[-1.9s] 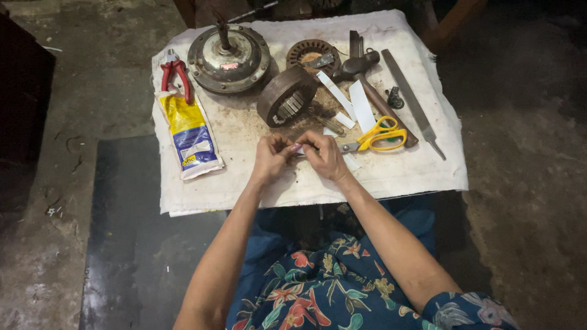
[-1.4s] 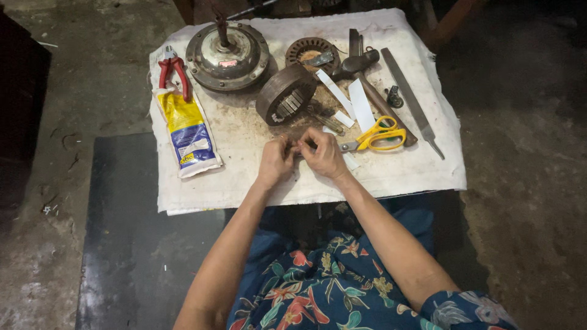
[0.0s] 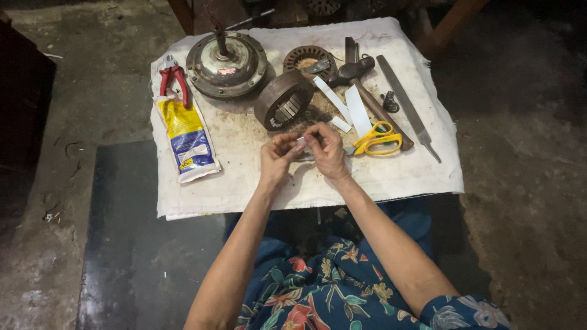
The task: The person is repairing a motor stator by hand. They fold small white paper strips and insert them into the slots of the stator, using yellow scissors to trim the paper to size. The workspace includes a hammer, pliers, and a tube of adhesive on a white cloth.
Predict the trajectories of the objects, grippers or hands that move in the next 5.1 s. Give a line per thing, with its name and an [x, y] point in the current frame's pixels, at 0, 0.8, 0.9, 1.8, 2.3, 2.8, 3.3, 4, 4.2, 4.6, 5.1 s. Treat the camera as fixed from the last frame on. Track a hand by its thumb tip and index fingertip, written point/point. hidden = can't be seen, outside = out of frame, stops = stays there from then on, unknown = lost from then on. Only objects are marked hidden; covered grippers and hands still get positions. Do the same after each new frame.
small folded white paper piece: [301, 141] [296, 145] [295, 145] hidden hidden hidden [293, 150] stops
left hand: [299, 146]/[299, 142] [292, 142]/[293, 143] [292, 141]/[293, 143] [292, 138]/[290, 143] [293, 136]/[292, 139] [295, 144]/[292, 141] [287, 162]/[288, 145] [291, 167]/[296, 148] [293, 167]/[295, 151] stops
right hand: [305, 136]/[306, 137] [298, 147]/[296, 146] [297, 148]/[297, 147] [295, 146]/[300, 143] [297, 148]/[298, 148] [308, 159]/[310, 152] [320, 148]/[315, 149] [311, 149]/[311, 147] stops

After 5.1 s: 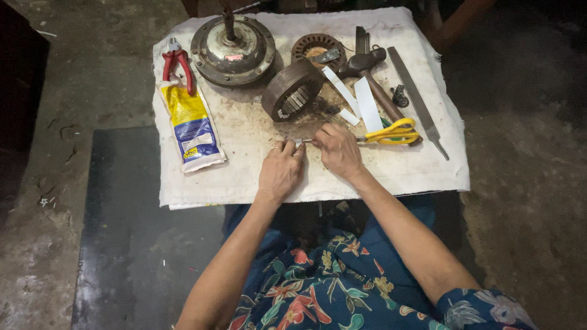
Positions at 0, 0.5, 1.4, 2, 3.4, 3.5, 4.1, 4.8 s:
left hand: [301, 160]/[303, 146] [300, 160]/[302, 146] [302, 159]/[302, 147] [303, 157]/[302, 146] [296, 150]/[283, 113] [294, 151]/[279, 115] [294, 151]/[292, 136] [295, 151]/[296, 127]

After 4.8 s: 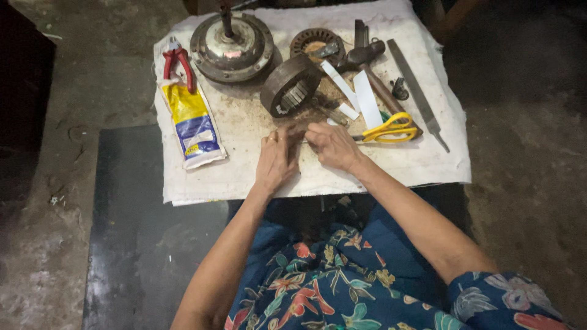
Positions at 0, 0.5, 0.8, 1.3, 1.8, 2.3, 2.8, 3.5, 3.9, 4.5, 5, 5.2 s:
small folded white paper piece: hidden [291, 141] [297, 138] [306, 133] [303, 135] [304, 138] [302, 139] [301, 139] [303, 139] hidden hidden hidden
left hand: [295, 148]/[295, 124] [282, 151]/[279, 116] [293, 147]/[288, 127] [301, 135]/[298, 131] [297, 135]/[295, 135] [296, 136]/[295, 135] [295, 137]/[296, 133] [299, 137]/[300, 136] [299, 137]/[298, 141] [302, 88]/[281, 68] [274, 103]/[259, 90] [278, 104]/[265, 92]
right hand: [317, 145]/[315, 142] [300, 147]/[296, 134] [310, 141]/[305, 136] [313, 126]/[313, 127] [308, 140]/[304, 126] [308, 141]/[304, 131] [306, 141]/[306, 137] [308, 141]/[307, 139] [308, 141]/[313, 138] [316, 126]/[309, 117] [309, 123]/[304, 115] [311, 123]/[301, 113]

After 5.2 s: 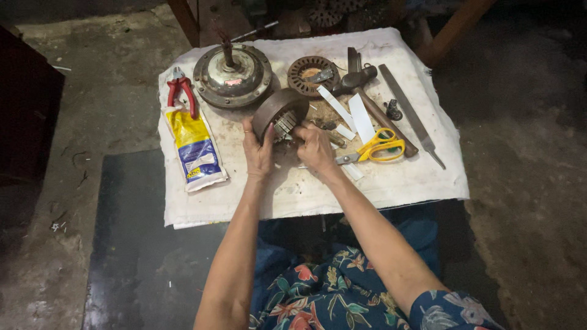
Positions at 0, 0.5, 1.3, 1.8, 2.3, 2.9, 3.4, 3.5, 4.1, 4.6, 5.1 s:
right hand: [304, 143]/[293, 134] [305, 143]/[293, 133] [299, 138]/[296, 132] [298, 142]/[296, 136] [297, 143]/[293, 137] [292, 143]/[296, 133] [300, 148]/[301, 141] [304, 148]/[302, 141] [298, 143]/[297, 135] [296, 149]/[296, 136] [297, 149]/[302, 144]

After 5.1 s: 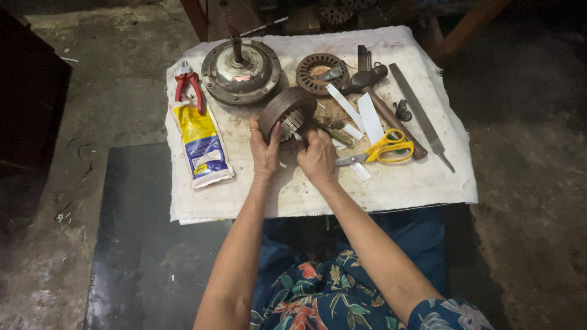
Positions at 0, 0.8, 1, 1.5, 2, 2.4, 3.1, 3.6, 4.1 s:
right hand: [305, 147]/[310, 142] [306, 145]/[306, 137] [303, 145]/[304, 134] [303, 143]/[302, 134] [306, 139]/[303, 136] [300, 134]/[302, 127] [296, 132]/[304, 127] [295, 137]/[303, 129] [308, 133]/[308, 129]

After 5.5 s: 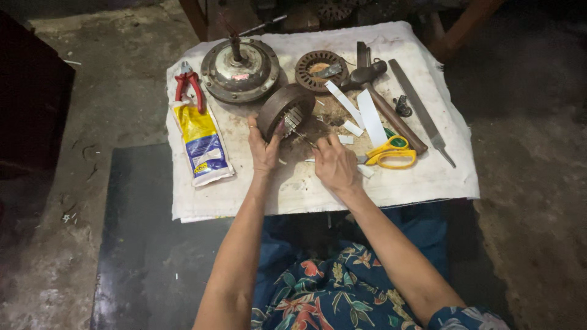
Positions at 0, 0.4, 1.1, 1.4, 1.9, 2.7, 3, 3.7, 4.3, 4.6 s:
left hand: [281, 124]/[266, 114] [281, 125]/[268, 115] [280, 127]/[266, 115] [282, 126]/[266, 114] [283, 127]/[266, 115] [282, 127]/[267, 114] [282, 128]/[266, 115] [280, 136]/[268, 115] stops
right hand: [315, 150]/[320, 149] [313, 149]/[318, 147] [309, 143]/[308, 139] [314, 139]/[312, 138] [311, 136]/[313, 133] [313, 141]/[304, 133] [313, 140]/[304, 131] [313, 144]/[319, 140] [312, 148]/[318, 147] [312, 151]/[315, 150]

